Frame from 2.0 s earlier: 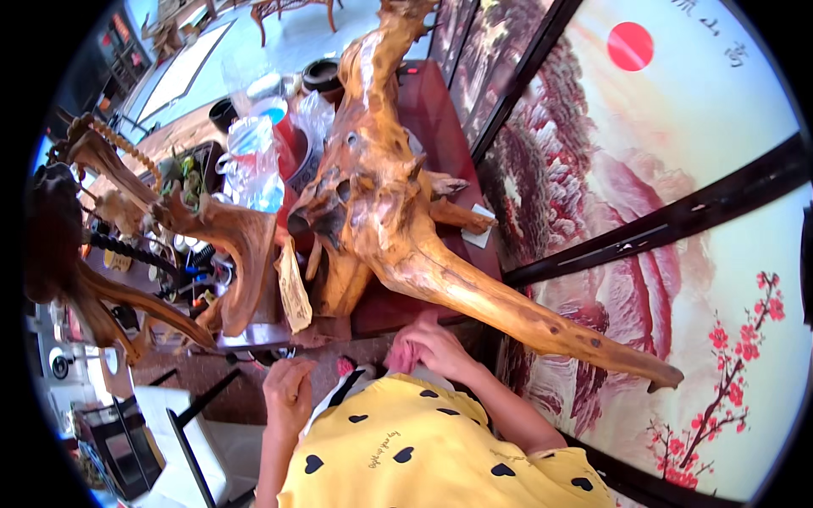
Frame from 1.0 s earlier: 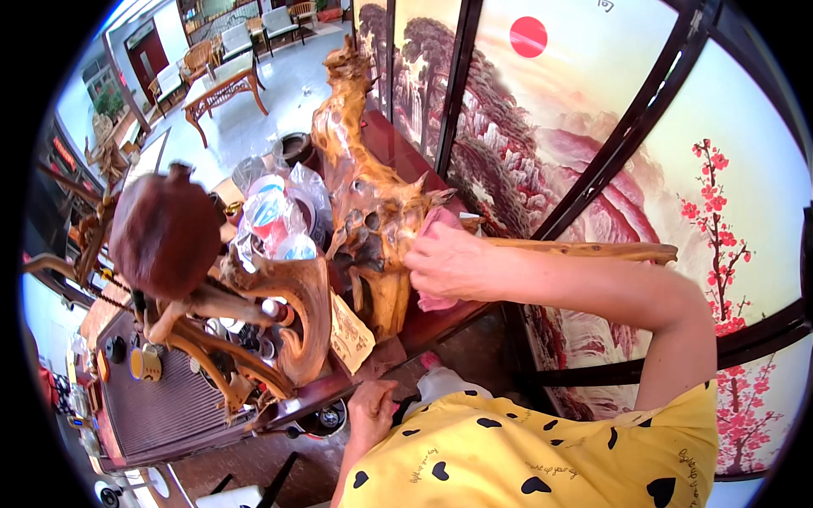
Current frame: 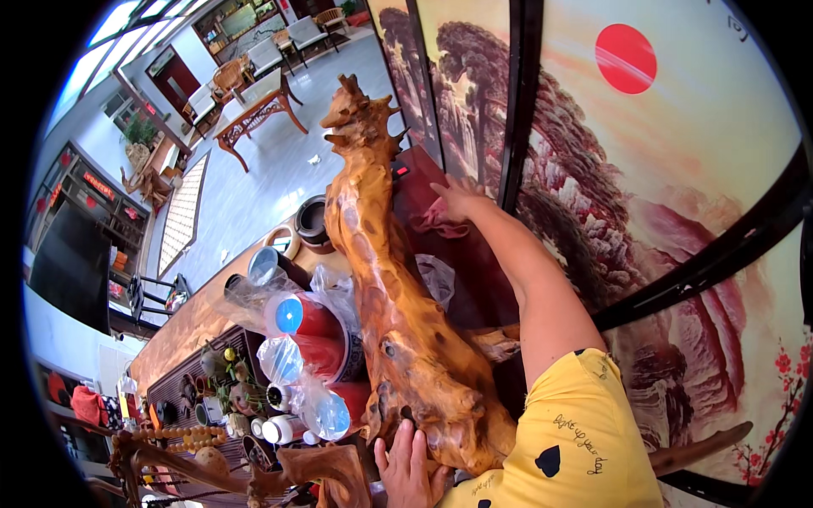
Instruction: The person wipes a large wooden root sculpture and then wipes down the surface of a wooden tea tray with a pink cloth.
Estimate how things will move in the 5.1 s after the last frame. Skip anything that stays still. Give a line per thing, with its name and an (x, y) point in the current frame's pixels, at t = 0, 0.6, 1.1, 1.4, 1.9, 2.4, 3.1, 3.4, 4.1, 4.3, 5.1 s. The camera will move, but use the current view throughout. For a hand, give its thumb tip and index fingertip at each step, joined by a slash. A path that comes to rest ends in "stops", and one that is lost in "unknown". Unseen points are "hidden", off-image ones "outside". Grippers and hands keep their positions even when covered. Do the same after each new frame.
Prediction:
pink cloth: (441, 218) (455, 230) (435, 219) (423, 211) (470, 250) (481, 271) (505, 229) (335, 164) (379, 305) (384, 284) (369, 364)
left hand: (442, 460)/(414, 426) (434, 467)/(419, 439) (427, 460)/(417, 438) (425, 463)/(419, 442) (424, 461)/(418, 437) (420, 458)/(417, 432) (429, 482)/(424, 462) (433, 504)/(428, 489) outside outside outside
right hand: (440, 219)/(432, 184) (474, 261)/(454, 246) (450, 228)/(432, 213) (434, 240)/(418, 225) (485, 271)/(466, 255) (491, 277)/(480, 264) (509, 222)/(508, 211) (360, 169)/(351, 147) (369, 300)/(373, 287) (391, 287)/(391, 269) (403, 396)/(396, 381)

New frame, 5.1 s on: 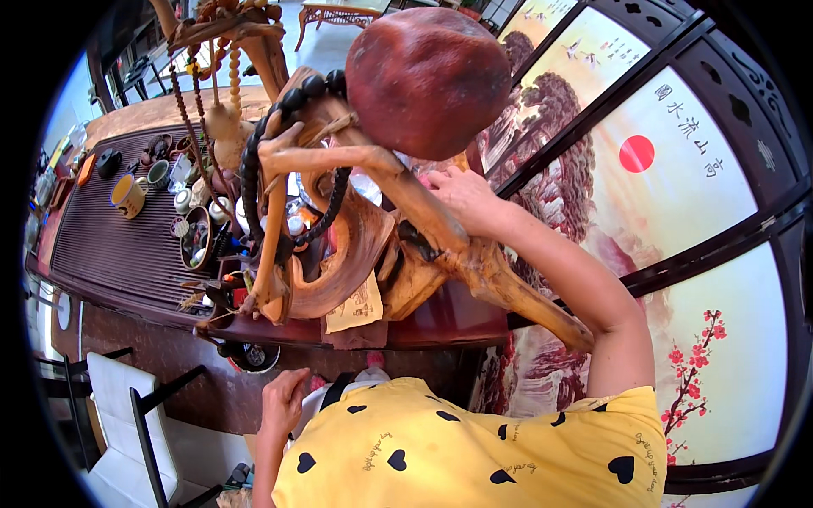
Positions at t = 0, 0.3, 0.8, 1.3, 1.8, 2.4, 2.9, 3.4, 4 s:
pink cloth: (429, 179) (414, 203) (416, 352) (428, 325) (459, 311) (444, 337) (290, 360) (309, 334) (287, 343)
left hand: (301, 383)/(305, 373) (306, 383)/(309, 373) (292, 383)/(296, 372) (284, 386)/(290, 379) (289, 396)/(294, 388) (319, 389)/(320, 378) (294, 362)/(282, 342) (333, 348)/(331, 331) (299, 355)/(295, 334)
right hand: (434, 215)/(432, 206) (432, 237)/(427, 227) (429, 363)/(421, 357) (413, 340)/(419, 318) (442, 324)/(448, 307) (437, 353)/(436, 338) (315, 368)/(294, 340) (359, 353)/(348, 348) (356, 364)/(346, 362)

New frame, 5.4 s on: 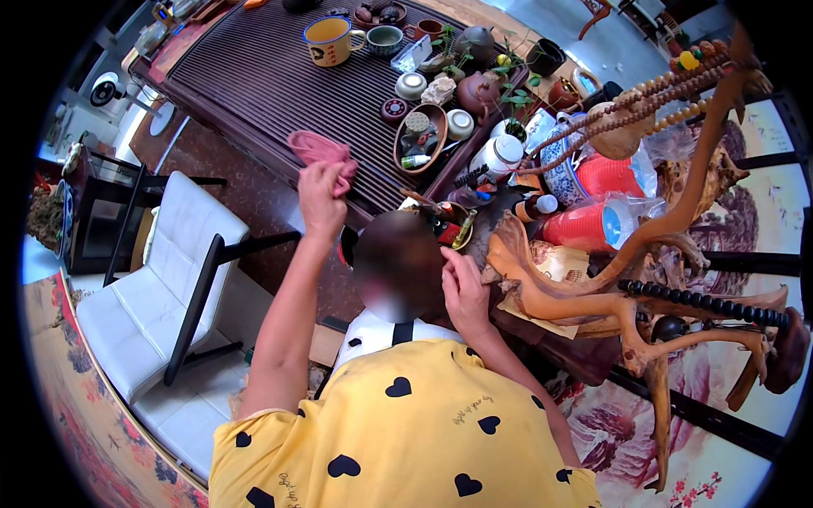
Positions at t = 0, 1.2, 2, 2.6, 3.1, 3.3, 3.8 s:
pink cloth: (323, 157) (370, 174) (351, 157) (317, 162) (308, 153) (317, 155) (362, 143)
left hand: (339, 184)/(340, 164) (379, 213)/(384, 187) (352, 187)/(362, 172) (320, 195)/(319, 175) (301, 176)/(299, 156) (321, 184)/(320, 166) (371, 172)/(376, 149)
right hand: (445, 273)/(446, 250) (433, 250)/(431, 238) (452, 291)/(464, 287) (449, 288)/(461, 280) stops

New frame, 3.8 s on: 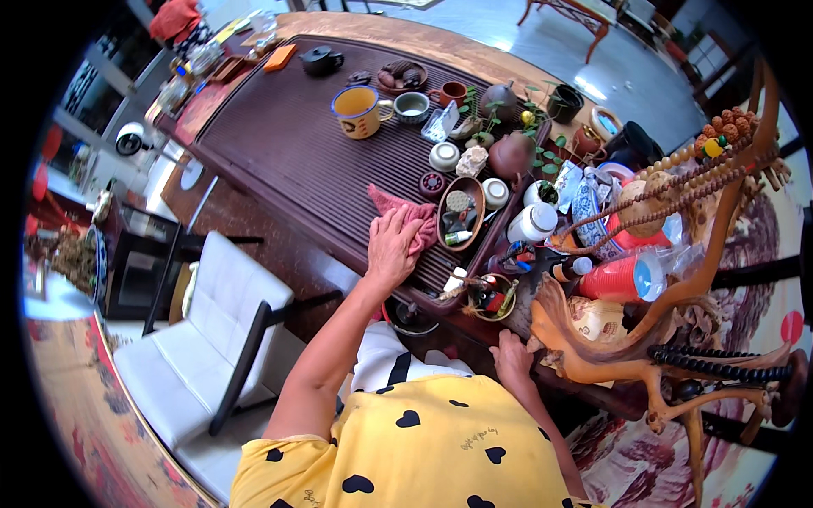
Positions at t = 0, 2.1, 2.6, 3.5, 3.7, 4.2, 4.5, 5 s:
pink cloth: (405, 216) (319, 195) (314, 199) (282, 165) (303, 165) (328, 159) (295, 156) (317, 172)
left hand: (416, 244)/(419, 222) (324, 212)/(331, 203) (308, 205)/(318, 206) (283, 186)/(286, 173) (319, 175)/(323, 166) (326, 176)/(333, 167) (311, 167)/(305, 156) (320, 180)/(320, 172)
right hand: (493, 347)/(503, 338) (514, 347)/(517, 347) (515, 353)/(522, 350) (517, 347)/(519, 352) (518, 344)/(520, 354) (513, 344)/(519, 352) (512, 343)/(514, 347) (506, 344)/(508, 342)

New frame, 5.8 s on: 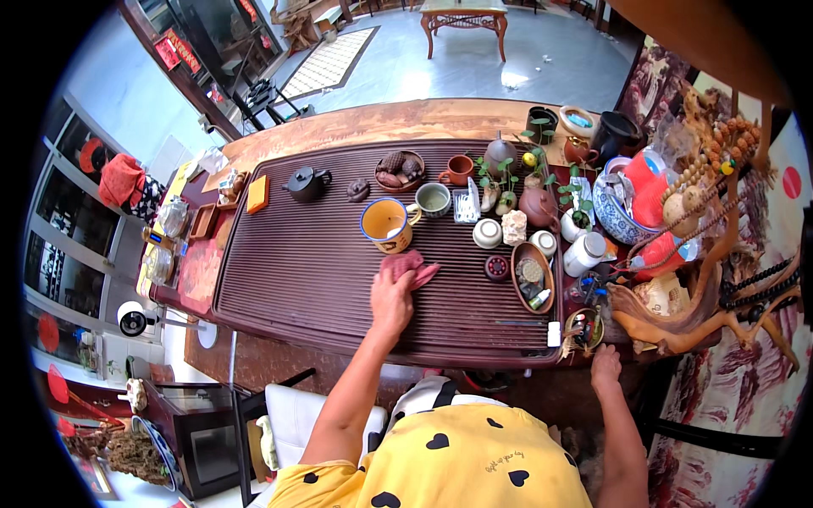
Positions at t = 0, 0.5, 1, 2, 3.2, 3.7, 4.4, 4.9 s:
pink cloth: (408, 268) (408, 274) (395, 239) (429, 284) (478, 301) (396, 297) (393, 328) (451, 346)
left hand: (406, 289)/(412, 272) (409, 298)/(415, 281) (395, 257)/(393, 239) (439, 307)/(443, 287) (307, 313)/(301, 295) (304, 307)/(299, 290) stops
right hand: (602, 348)/(604, 353) (602, 348)/(607, 354) (601, 347)/(606, 353) (597, 362)/(604, 354) (473, 327)/(476, 304) (389, 325)/(392, 318) (386, 365)/(384, 342) (452, 373)/(441, 353)

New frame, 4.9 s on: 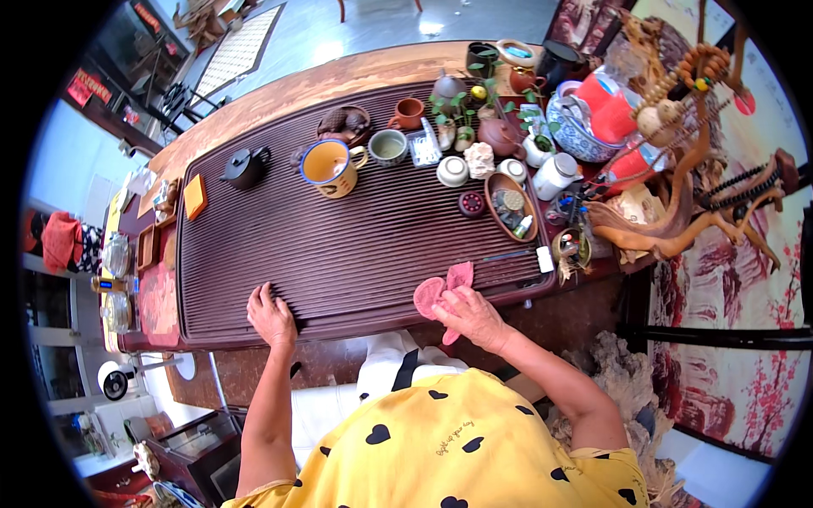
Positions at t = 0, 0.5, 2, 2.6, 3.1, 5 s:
pink cloth: (443, 296) (416, 249) (344, 218) (235, 236) (191, 247) (288, 300)
left hand: (275, 299)/(266, 283) (281, 302)/(269, 286) (357, 244)/(359, 231) (254, 237)/(252, 232) (200, 260)/(197, 249) (301, 328)/(300, 302)
right hand: (452, 323)/(436, 306) (423, 275)/(417, 247) (441, 280)/(442, 265) (444, 280)/(444, 266) stops

